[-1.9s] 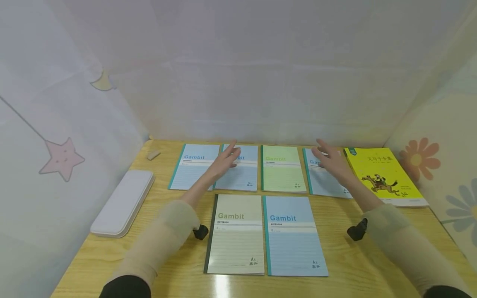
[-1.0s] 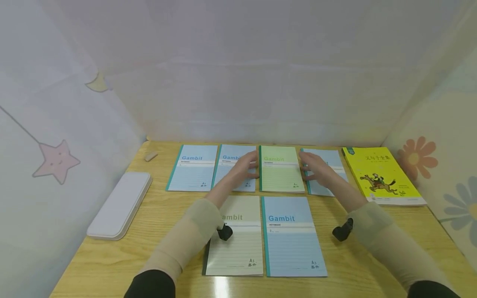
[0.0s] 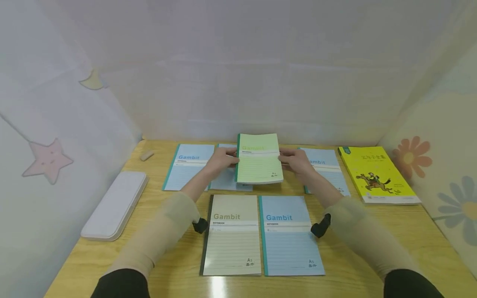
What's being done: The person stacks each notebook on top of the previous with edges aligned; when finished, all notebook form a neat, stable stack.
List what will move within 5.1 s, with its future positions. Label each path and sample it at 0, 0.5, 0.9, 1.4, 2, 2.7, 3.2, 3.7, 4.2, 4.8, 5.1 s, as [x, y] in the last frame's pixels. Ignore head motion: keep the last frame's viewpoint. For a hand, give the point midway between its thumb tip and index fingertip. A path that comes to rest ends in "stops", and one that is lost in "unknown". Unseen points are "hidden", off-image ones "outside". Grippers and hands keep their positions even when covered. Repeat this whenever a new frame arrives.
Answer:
green Gambit notebook: [259, 158] [233, 162] [231, 164] stops
left hand: [232, 154] [209, 157] [207, 159] [207, 161] [207, 162] [209, 167] [209, 163] [209, 159] [241, 174] [260, 204] [260, 203]
right hand: [272, 153] [247, 158] [245, 161] [245, 165] [246, 169] [248, 167] [247, 166] [251, 163] [279, 169] [299, 195] [299, 201]

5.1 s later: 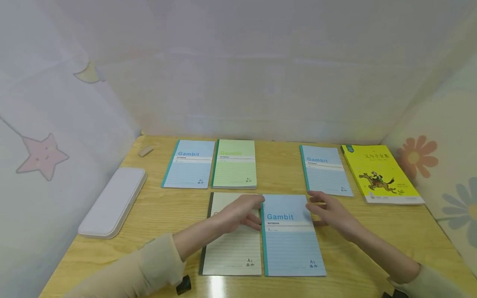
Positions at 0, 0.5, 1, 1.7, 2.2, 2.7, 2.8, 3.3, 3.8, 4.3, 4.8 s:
blue Gambit notebook: [291, 234] [293, 233] [295, 234] [281, 204] [259, 169] [241, 155] [238, 153] [235, 157] [235, 160] stops
left hand: [260, 202] [253, 204] [256, 209] [250, 184] [230, 157] [213, 148] [212, 148] [208, 153] [208, 158] stops
right hand: [301, 200] [304, 205] [303, 207] [295, 178] [277, 152] [257, 150] [255, 150] [249, 154] [248, 158] stops

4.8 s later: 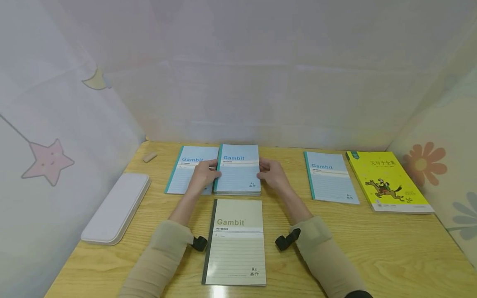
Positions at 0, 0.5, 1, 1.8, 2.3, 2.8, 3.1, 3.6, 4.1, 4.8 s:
beige Gambit notebook: [236, 240] [236, 240] [236, 240] [236, 240] [236, 240] [236, 240] [236, 240] [236, 240] [238, 205] [242, 157]
left hand: [213, 166] [215, 166] [215, 165] [202, 167] [201, 197] [209, 207] [210, 210] [210, 216] [210, 185] [214, 147]
right hand: [251, 166] [250, 166] [249, 168] [260, 174] [261, 198] [258, 209] [258, 211] [253, 218] [258, 192] [260, 150]

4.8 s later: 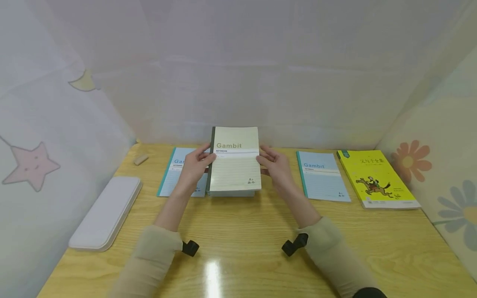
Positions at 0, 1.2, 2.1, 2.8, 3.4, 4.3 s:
beige Gambit notebook: [235, 158] [231, 165] [232, 168] stops
left hand: [207, 148] [207, 161] [207, 165] [208, 167] [207, 168] [237, 156]
right hand: [253, 151] [246, 163] [245, 166] [245, 167] [245, 168] [271, 153]

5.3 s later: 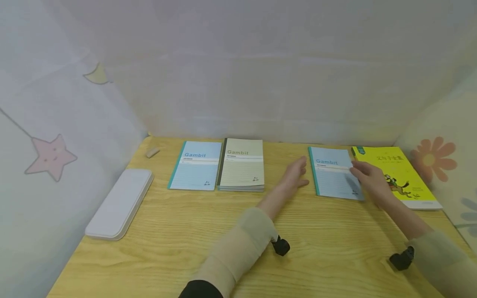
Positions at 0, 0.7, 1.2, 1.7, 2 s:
blue Gambit notebook: [335, 172] [336, 172] [333, 172] [322, 160] [301, 153]
left hand: [300, 158] [306, 165] [307, 172] [291, 159] [274, 153]

